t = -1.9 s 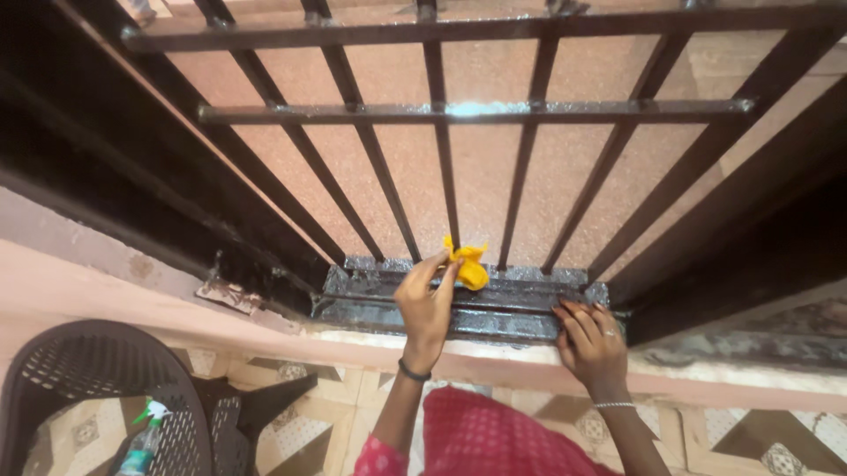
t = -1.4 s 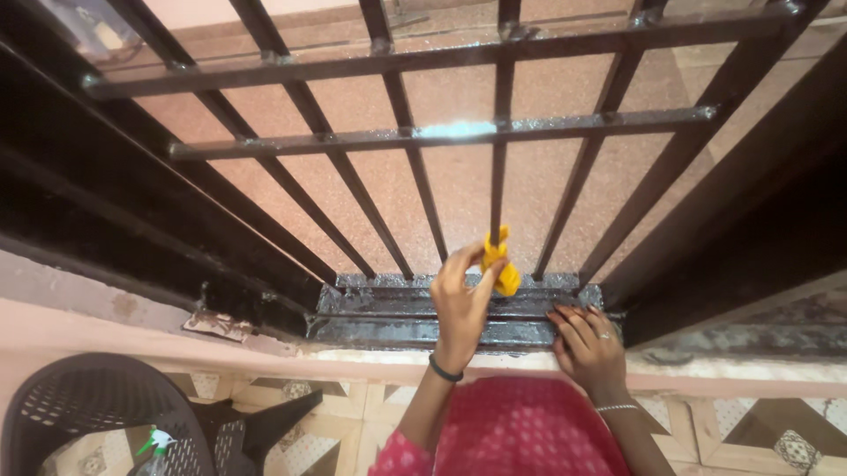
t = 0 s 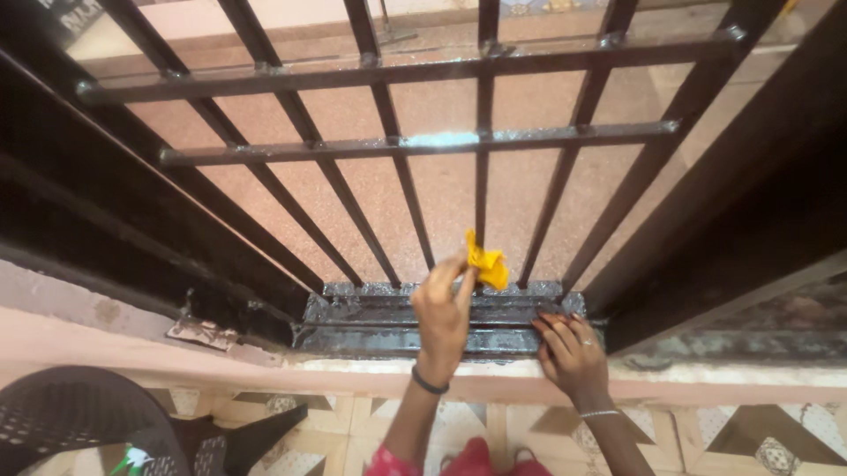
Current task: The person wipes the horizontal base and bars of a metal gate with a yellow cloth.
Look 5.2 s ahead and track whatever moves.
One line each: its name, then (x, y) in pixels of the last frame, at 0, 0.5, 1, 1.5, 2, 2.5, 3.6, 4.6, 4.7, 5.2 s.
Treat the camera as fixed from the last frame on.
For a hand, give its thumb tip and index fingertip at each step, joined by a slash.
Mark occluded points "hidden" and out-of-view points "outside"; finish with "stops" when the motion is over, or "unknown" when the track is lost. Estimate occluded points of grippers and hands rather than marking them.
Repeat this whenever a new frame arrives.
yellow cloth: (486, 264) (369, 302) (367, 308) (457, 332) (456, 313) (359, 300) (437, 291) (368, 311) (450, 311) (323, 303)
left hand: (472, 266)/(466, 247) (390, 310)/(382, 293) (374, 314)/(371, 297) (445, 338)/(443, 323) (467, 327)/(472, 315) (373, 307)/(372, 297) (442, 300)/(439, 289) (388, 319)/(380, 301) (448, 344)/(450, 318) (338, 325)/(333, 306)
right hand: (546, 338)/(537, 319) (548, 336)/(538, 318) (542, 331)/(534, 313) (540, 337)/(533, 317) (518, 337)/(515, 323) (695, 374)/(717, 368) outside (755, 461)/outside (686, 430)/(781, 400) (525, 315)/(541, 283)

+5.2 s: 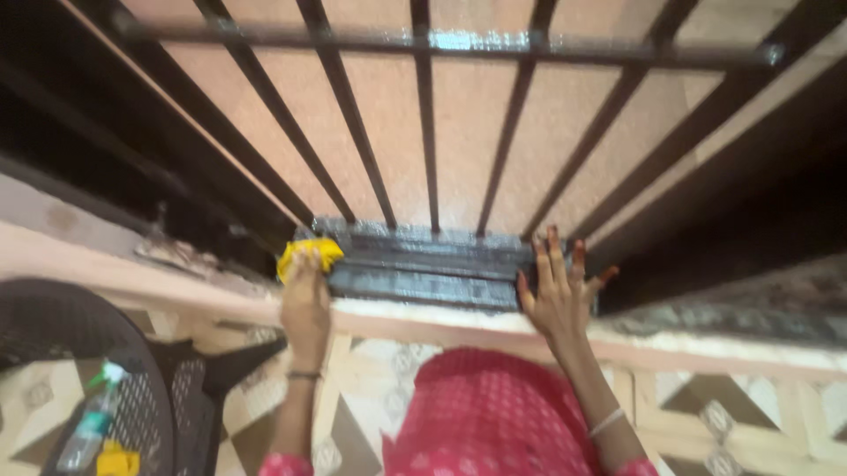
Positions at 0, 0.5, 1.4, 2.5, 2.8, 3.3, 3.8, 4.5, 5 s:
yellow cloth: (310, 254) (391, 264) (337, 261) (409, 269) (330, 271) (354, 277) (508, 268) (495, 272) (437, 263)
left hand: (326, 278)/(320, 257) (401, 279)/(398, 269) (354, 273)/(349, 263) (426, 288)/(418, 282) (353, 285)/(339, 285) (365, 292)/(353, 277) (520, 296)/(522, 279) (500, 288)/(498, 275) (447, 279)/(452, 264)
right hand: (520, 275)/(539, 243) (518, 275)/(533, 246) (528, 272)/(533, 243) (534, 279)/(534, 248) (536, 274)/(539, 244) (527, 275)/(529, 248) (534, 287)/(532, 250) (549, 287)/(533, 253) (544, 277)/(532, 250)

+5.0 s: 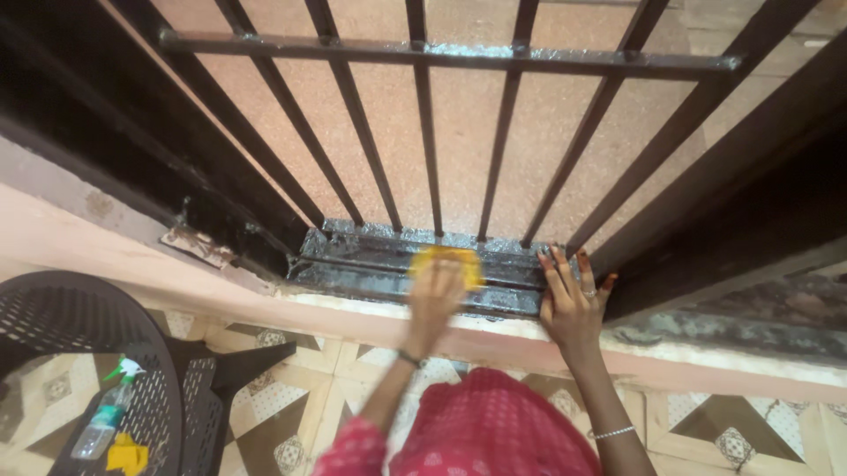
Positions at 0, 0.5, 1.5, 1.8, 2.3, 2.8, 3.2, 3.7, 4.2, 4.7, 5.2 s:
yellow cloth: (447, 264) (330, 251) (416, 262) (437, 262) (512, 272) (380, 276) (451, 276) (429, 263) (337, 249) (451, 268) (503, 282)
left hand: (457, 281)/(462, 266) (343, 261)/(340, 250) (463, 291)/(430, 257) (457, 294)/(439, 257) (530, 307)/(515, 274) (415, 304)/(403, 285) (443, 302)/(448, 282) (460, 286)/(431, 259) (372, 266)/(336, 239) (468, 293)/(447, 263) (526, 312)/(506, 266)

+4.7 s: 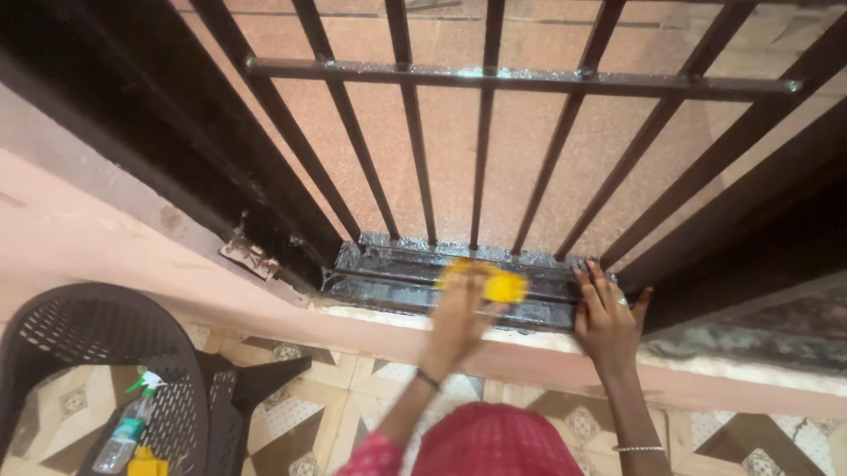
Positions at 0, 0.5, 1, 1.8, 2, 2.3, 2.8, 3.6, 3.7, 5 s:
yellow cloth: (484, 280) (539, 295) (391, 268) (443, 272) (549, 291) (386, 273) (554, 307) (548, 317) (473, 304) (548, 305)
left hand: (501, 305)/(480, 275) (563, 325)/(543, 279) (409, 284)/(392, 261) (450, 281)/(449, 267) (549, 303)/(550, 286) (393, 295)/(394, 276) (547, 323)/(558, 315) (550, 324)/(549, 316) (467, 305)/(468, 295) (559, 335)/(554, 328)

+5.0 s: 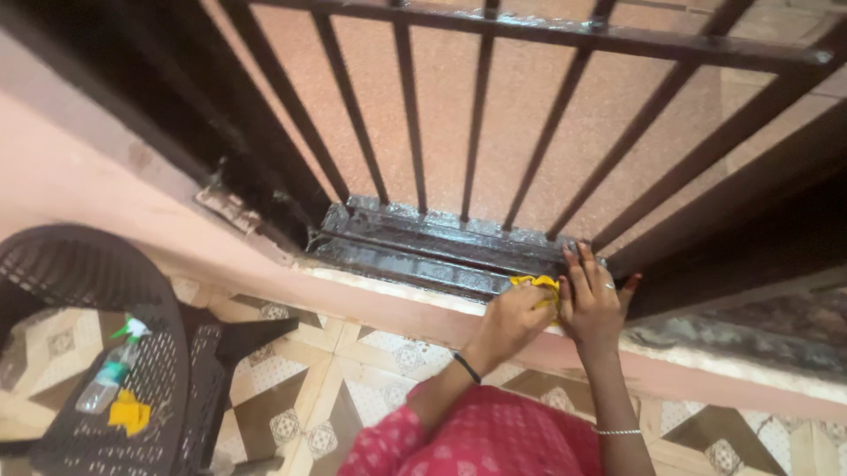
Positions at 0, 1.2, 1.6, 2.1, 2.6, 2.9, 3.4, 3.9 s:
yellow cloth: (536, 286) (417, 237) (431, 240) (538, 282) (369, 249) (521, 288) (418, 239) (402, 233)
left hand: (544, 316)/(540, 309) (434, 263)/(436, 238) (445, 261)/(432, 237) (553, 309)/(545, 303) (387, 266)/(371, 248) (527, 317)/(522, 293) (420, 238)/(411, 225) (389, 247)/(387, 222)

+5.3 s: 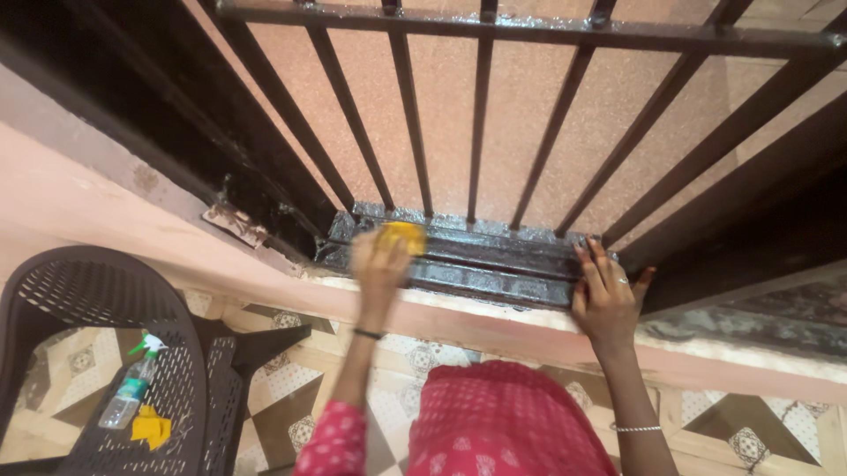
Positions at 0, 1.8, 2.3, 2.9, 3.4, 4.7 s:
yellow cloth: (401, 238) (551, 296) (361, 267) (340, 263) (412, 266) (368, 224)
left hand: (404, 251)/(407, 237) (536, 298)/(539, 295) (370, 288)/(371, 264) (346, 270)/(342, 262) (408, 272)/(407, 264) (386, 229)/(385, 220)

